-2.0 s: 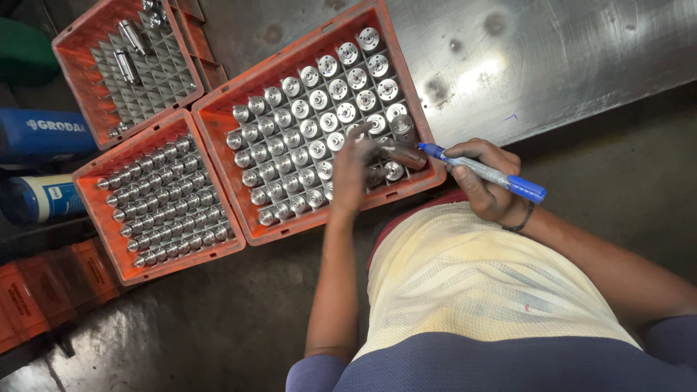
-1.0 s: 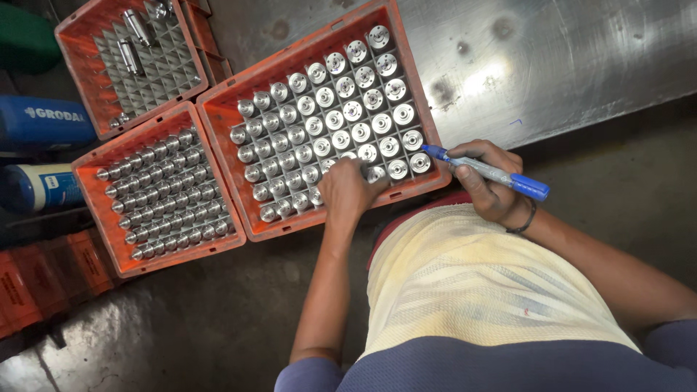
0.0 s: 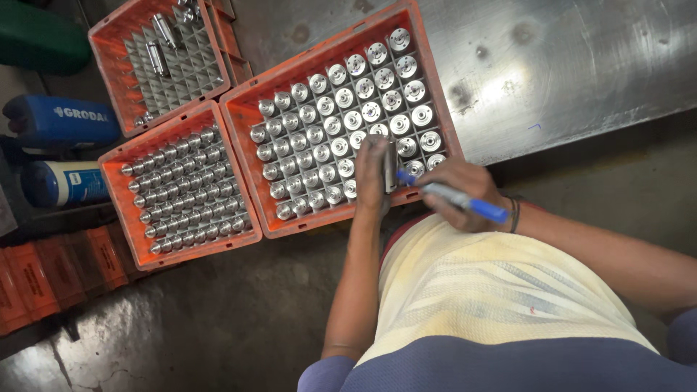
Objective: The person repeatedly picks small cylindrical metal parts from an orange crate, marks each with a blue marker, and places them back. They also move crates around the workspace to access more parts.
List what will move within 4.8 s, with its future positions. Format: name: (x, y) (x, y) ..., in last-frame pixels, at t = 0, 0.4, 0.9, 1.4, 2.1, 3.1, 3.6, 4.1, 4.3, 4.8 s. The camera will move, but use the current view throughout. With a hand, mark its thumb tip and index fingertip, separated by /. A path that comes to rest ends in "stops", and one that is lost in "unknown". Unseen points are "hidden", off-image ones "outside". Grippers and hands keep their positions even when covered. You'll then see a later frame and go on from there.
blue marker: (453, 196) (463, 189) (473, 181) (448, 200) (463, 177) (459, 137) (451, 150) (467, 142) (468, 140) (447, 159)
metal cylinder: (389, 167) (383, 171) (374, 158) hidden hidden hidden hidden hidden hidden hidden
metal cylinder: (371, 111) (371, 111) (371, 111) (371, 111) (371, 111) (353, 102) (395, 121) (376, 115) (379, 110) hidden
left hand: (378, 143)/(387, 144) (396, 170)/(381, 163) (386, 162)/(364, 153) (366, 138)/(388, 135) (388, 160)/(374, 143) (330, 89)/(355, 74) (389, 99)/(397, 93) (388, 128)/(374, 108) (404, 117)/(385, 99) (377, 91)/(401, 89)
right hand: (429, 193)/(424, 182) (439, 186)/(434, 175) (447, 175)/(443, 165) (424, 198)/(420, 188) (438, 171)/(435, 159) (438, 135)/(431, 123) (433, 151)/(428, 140) (444, 138)/(440, 127) (444, 137)/(440, 125) (426, 157)/(425, 149)

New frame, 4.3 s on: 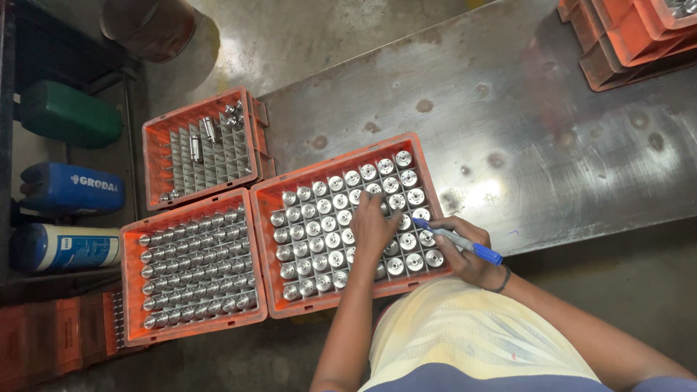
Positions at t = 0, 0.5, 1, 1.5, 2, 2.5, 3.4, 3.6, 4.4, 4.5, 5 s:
blue marker: (457, 240) (440, 254) (450, 249) (458, 245) (441, 257) (452, 252) (457, 252) (455, 234) (459, 240) (458, 240) (462, 225)
metal cylinder: (396, 201) (390, 209) (400, 218) (395, 203) hidden hidden hidden hidden hidden hidden hidden
metal cylinder: (415, 197) (415, 197) (415, 197) (415, 197) (397, 203) (405, 218) (412, 199) stops
metal cylinder: (408, 177) (408, 177) (408, 177) (408, 177) (408, 177) (408, 177) (390, 177) (407, 204) (401, 181) stops
metal cylinder: (403, 159) (403, 159) (403, 159) (403, 159) (403, 159) (403, 159) (403, 159) (403, 159) (403, 159) (403, 159) (377, 156)
left hand: (400, 214)/(384, 198) (378, 191)/(399, 191) (394, 204)/(397, 202) (414, 208)/(399, 190) (384, 183)/(399, 185) (400, 205)/(402, 202) (365, 173)/(386, 165) (392, 183)/(415, 187) (404, 195)/(392, 177) (401, 180)/(386, 165) (359, 155)/(369, 147)
right hand: (437, 235)/(434, 225) (421, 251)/(421, 244) (431, 246)/(428, 232) (438, 241)/(434, 230) (425, 253)/(422, 241) (434, 247)/(431, 236) (437, 242)/(434, 232) (436, 231)/(435, 221) (442, 233)/(438, 223) (441, 232)/(437, 221) (444, 218)/(439, 209)

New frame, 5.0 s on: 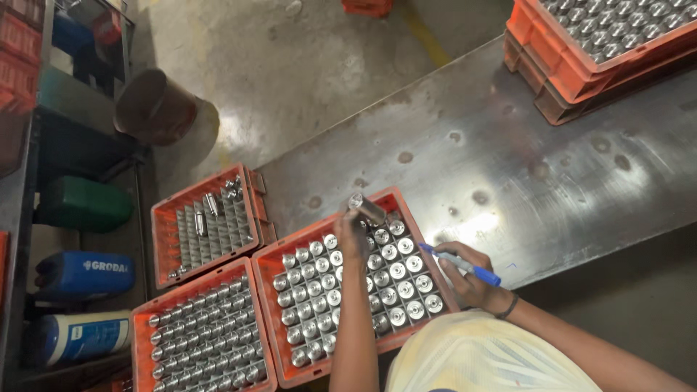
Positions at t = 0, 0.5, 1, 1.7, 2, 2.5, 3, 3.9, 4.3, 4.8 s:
blue marker: (461, 264) (452, 273) (456, 268) (449, 277) (442, 296) (450, 285) (451, 273) (446, 281) (447, 277) (441, 294)
metal cylinder: (367, 209) (399, 247) (381, 221) (391, 212) stops
metal cylinder: (375, 218) (375, 218) (373, 220) (371, 224) (396, 250) (390, 244) (375, 220) stops
metal cylinder: (360, 226) (360, 226) (360, 226) (360, 226) (360, 226) (360, 226) (361, 227) (391, 257) (358, 228) (360, 227)
left hand: (353, 209)/(361, 200) (384, 227)/(399, 228) (394, 223)/(379, 213) (354, 217)/(365, 214) (381, 234)/(402, 235) (386, 229)/(392, 230) (368, 232)/(350, 226) (388, 242)/(391, 239) (363, 241)/(352, 224) (349, 239)/(354, 234)
right hand: (443, 260)/(436, 251) (432, 269)/(429, 265) (439, 264)/(432, 255) (431, 271)/(427, 261) (425, 295)/(420, 285) (431, 282)/(426, 276) (432, 272)/(428, 262) (427, 280)/(421, 269) (428, 276)/(424, 265) (420, 291)/(414, 279)

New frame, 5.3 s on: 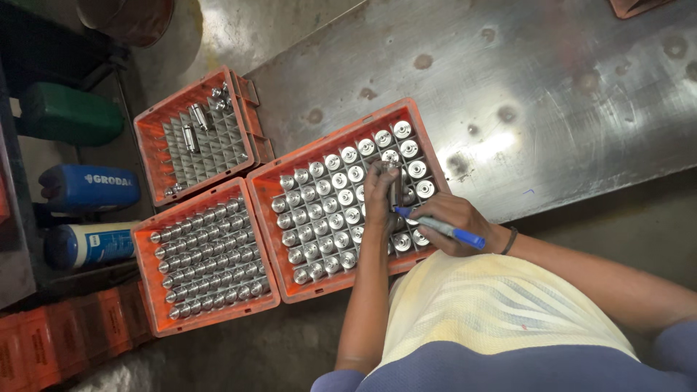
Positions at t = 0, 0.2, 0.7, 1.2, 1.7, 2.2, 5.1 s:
blue marker: (439, 226) (438, 226) (449, 209) (441, 209) (444, 223) (472, 211) hidden
orange crate of metal parts: (206, 259) (206, 259) (206, 259) (206, 259) (206, 259) (206, 259) (260, 279)
metal cylinder: (394, 187) (390, 186) (369, 168) (371, 166) (373, 164) (373, 164) hidden
metal cylinder: (390, 158) (390, 158) (390, 158) (394, 179) (395, 180) (394, 153) hidden
left hand: (387, 168)/(391, 164) (376, 170)/(389, 167) (394, 169)/(373, 157) (380, 160)/(399, 156) (384, 167)/(394, 157) (398, 192)/(376, 170) (263, 266)/(276, 266)
right hand: (421, 227)/(418, 216) (419, 227)/(414, 216) (429, 208)/(426, 195) (420, 209)/(419, 196) (424, 223)/(419, 212) (450, 210)/(445, 198) unknown

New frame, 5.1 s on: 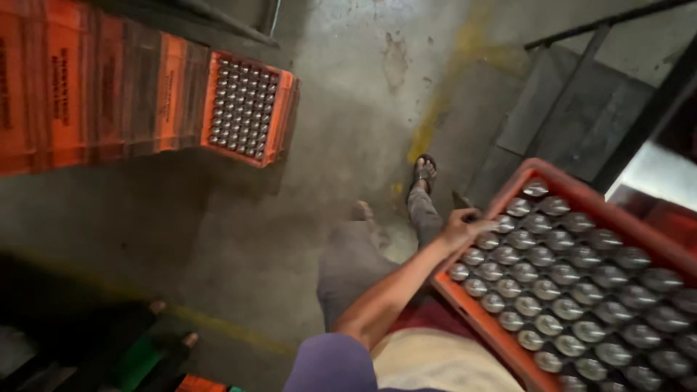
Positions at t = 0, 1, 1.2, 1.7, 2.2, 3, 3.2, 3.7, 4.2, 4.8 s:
blue marker: hidden hidden (307, 113) (522, 259) outside (557, 315) outside (486, 256) (344, 116) (330, 128)
orange crate of metal parts: (577, 289) (264, 119) (231, 106) (231, 106) (231, 106) (231, 106) (231, 106) (231, 106) (231, 106) hidden
orange crate of metal parts: hidden hidden hidden outside (670, 296) outside (620, 339) (535, 257) (268, 135) (203, 101)
left hand: (500, 223)/(495, 222) (217, 162)/(241, 158) (211, 144)/(219, 147) (463, 190)/(459, 187) (519, 307)/(573, 283) (640, 319)/(635, 269) (549, 271)/(557, 237) (448, 198)/(442, 194) (245, 153)/(254, 157) (235, 145)/(245, 152)

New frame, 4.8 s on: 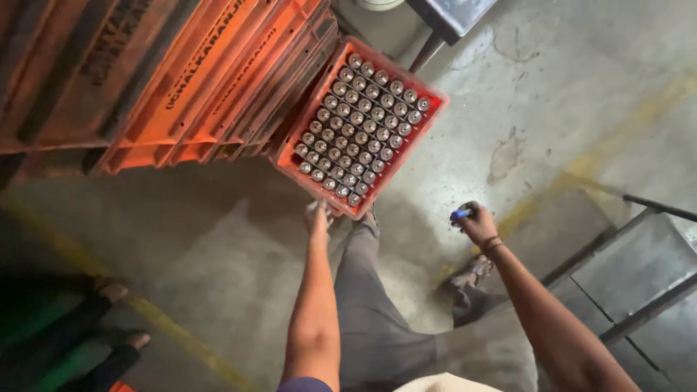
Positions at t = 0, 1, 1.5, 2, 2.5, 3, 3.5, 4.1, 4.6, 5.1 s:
blue marker: (462, 215) (405, 169) (493, 338) (483, 386) outside outside outside outside outside outside
left hand: (327, 173)/(327, 179) (300, 181)/(298, 185) (318, 240)/(309, 239) (432, 256)/(429, 249) (551, 354)/(553, 349) outside outside outside outside outside/(649, 380)
right hand: (429, 187)/(437, 183) (383, 155)/(394, 157) (480, 322)/(497, 309) (478, 363)/(481, 356) outside outside outside outside outside outside

